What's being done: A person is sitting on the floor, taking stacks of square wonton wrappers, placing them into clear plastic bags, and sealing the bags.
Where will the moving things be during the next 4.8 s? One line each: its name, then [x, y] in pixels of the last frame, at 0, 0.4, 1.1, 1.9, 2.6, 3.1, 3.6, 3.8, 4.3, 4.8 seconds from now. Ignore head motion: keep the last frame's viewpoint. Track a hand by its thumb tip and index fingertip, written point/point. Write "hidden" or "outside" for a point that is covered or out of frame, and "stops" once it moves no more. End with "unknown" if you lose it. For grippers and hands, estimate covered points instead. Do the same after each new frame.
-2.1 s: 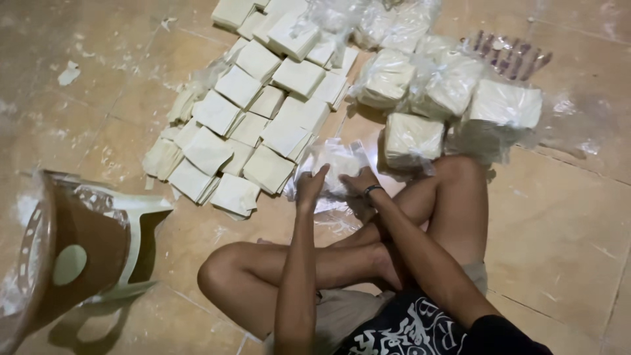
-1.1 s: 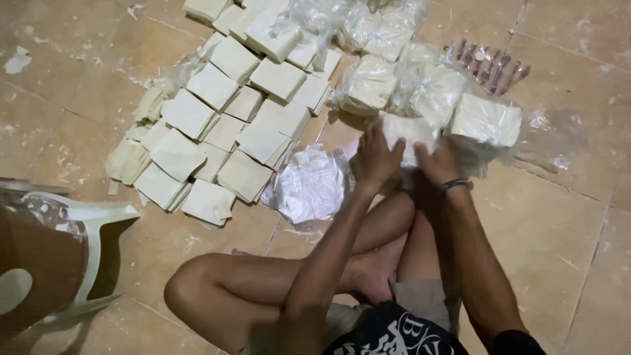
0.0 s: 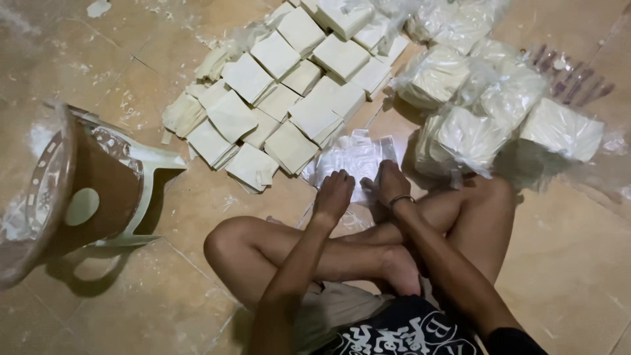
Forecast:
clear plastic bag: [355, 166] [353, 172] [354, 174] [350, 176] [355, 178] [356, 178] [356, 178] [356, 179] [369, 165] [363, 171]
left hand: [352, 189]/[350, 187] [342, 167]/[335, 168] [330, 166]/[339, 168] [351, 161]/[344, 181] [348, 158]/[351, 179] [356, 161]/[354, 178] [358, 165]/[356, 170] [361, 169]/[358, 169] [339, 180]/[332, 178] [345, 173]/[344, 173]
right hand: [362, 180]/[380, 171] [372, 167]/[369, 160] [377, 160]/[377, 145] [357, 169]/[358, 168] [369, 166]/[367, 169] [355, 176]/[359, 166] [369, 164]/[368, 165] [367, 166]/[367, 165] [407, 140]/[401, 145] [379, 141]/[382, 142]

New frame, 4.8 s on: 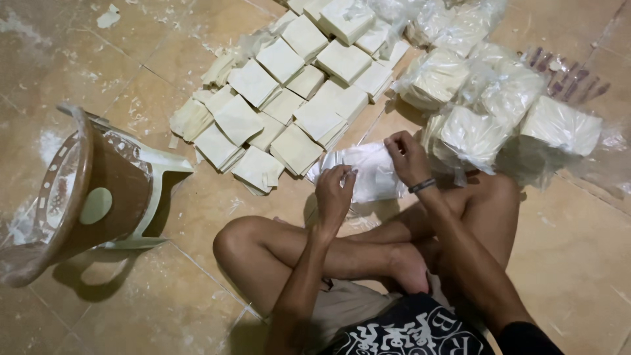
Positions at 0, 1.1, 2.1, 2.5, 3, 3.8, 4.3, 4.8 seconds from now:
clear plastic bag: [372, 170] [370, 192] [368, 125] stops
stack of square wonton wrappers: [343, 61] [343, 61] [343, 61] [349, 62] [349, 66] [349, 63] [350, 58] [361, 70]
left hand: [355, 172]/[354, 172] [359, 189]/[354, 177] [349, 63]/[336, 74] [342, 64]/[340, 79] [350, 59]/[339, 76] [348, 54]/[352, 71] [350, 50]/[350, 70] [344, 51]/[351, 83]
right hand: [387, 140]/[390, 142] [370, 199]/[367, 193] [357, 67]/[370, 67] [353, 72]/[377, 65] [361, 72]/[376, 73] [364, 66]/[374, 72] [373, 41]/[367, 71] [356, 68]/[377, 77]

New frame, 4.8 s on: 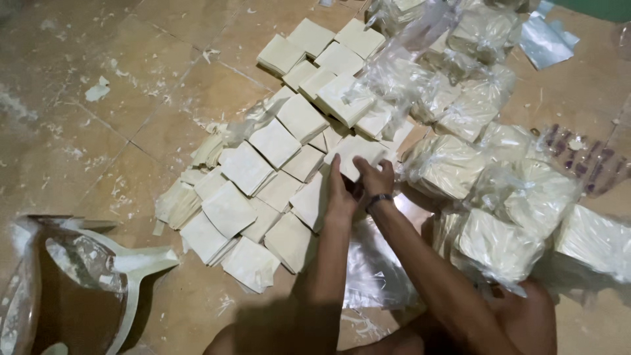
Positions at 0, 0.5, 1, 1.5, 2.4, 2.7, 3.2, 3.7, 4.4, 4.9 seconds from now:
clear plastic bag: [375, 266] [375, 266] [375, 266] [359, 305] [360, 293] [372, 316] [369, 313] [404, 302] [403, 287] [398, 297]
stack of square wonton wrappers: [357, 158] [354, 241] [385, 290] [417, 313] [394, 285] [396, 272] [371, 287] [394, 270] [398, 252] [392, 259]
left hand: [337, 148]/[346, 170] [362, 244]/[337, 227] [391, 306]/[358, 272] [347, 323]/[330, 286] [356, 305]/[354, 299] [409, 352]/[398, 343] [391, 289]/[389, 284] outside/[383, 340] outside outside
right hand: [351, 158]/[375, 161] [377, 257]/[379, 256] [386, 278]/[380, 272] [407, 316]/[402, 307] [383, 286]/[396, 270] [380, 278]/[387, 267] [379, 307]/[379, 280] [382, 283]/[384, 278] [400, 264]/[396, 258] [387, 283]/[398, 268]

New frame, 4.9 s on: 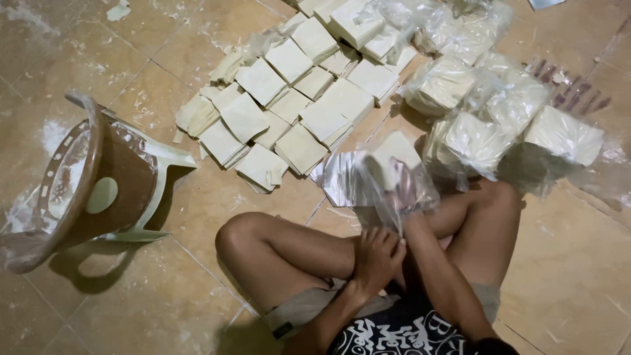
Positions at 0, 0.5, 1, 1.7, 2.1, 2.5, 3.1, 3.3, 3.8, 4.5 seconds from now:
clear plastic bag: [397, 180] [374, 179] [379, 186] [373, 183] stops
stack of square wonton wrappers: [393, 162] [371, 171] [377, 178] [373, 175] [374, 177] stops
left hand: [402, 239]/[395, 243] [381, 219]/[374, 220] [373, 170]/[379, 170] [359, 170]/[362, 162] [366, 169]/[372, 164] [368, 174]/[364, 170] [376, 176]/[379, 178] [373, 170]/[379, 176] [376, 168]/[376, 178] [371, 170]/[377, 176]
right hand: [387, 180]/[398, 167] [384, 177]/[386, 178] [399, 217]/[404, 213] [383, 183]/[379, 185] [380, 192]/[378, 194] [377, 171]/[377, 169] [371, 165]/[371, 161] [375, 170]/[376, 166] [374, 189]/[375, 187] [372, 187]/[377, 179]

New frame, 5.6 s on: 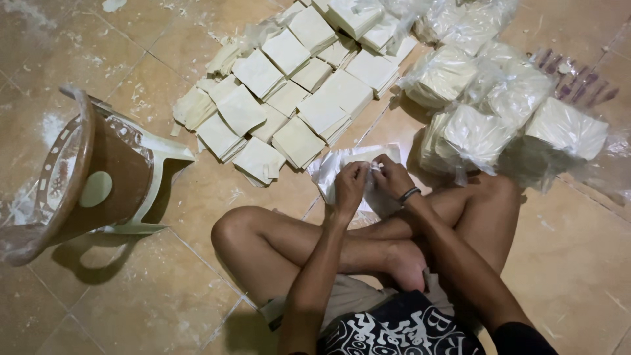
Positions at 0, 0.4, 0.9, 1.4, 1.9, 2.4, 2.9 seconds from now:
left hand: [368, 163]/[371, 166] [367, 171]/[364, 177] [374, 206]/[365, 211] [366, 168]/[375, 174] [373, 171]/[374, 167] [376, 163]/[379, 173] [370, 164]/[375, 163]
right hand: [374, 172]/[374, 164] [375, 159]/[376, 162] [380, 153]/[383, 156] [395, 151]/[393, 156] [368, 160]/[370, 158] [374, 170]/[371, 159] [372, 166]/[372, 168]

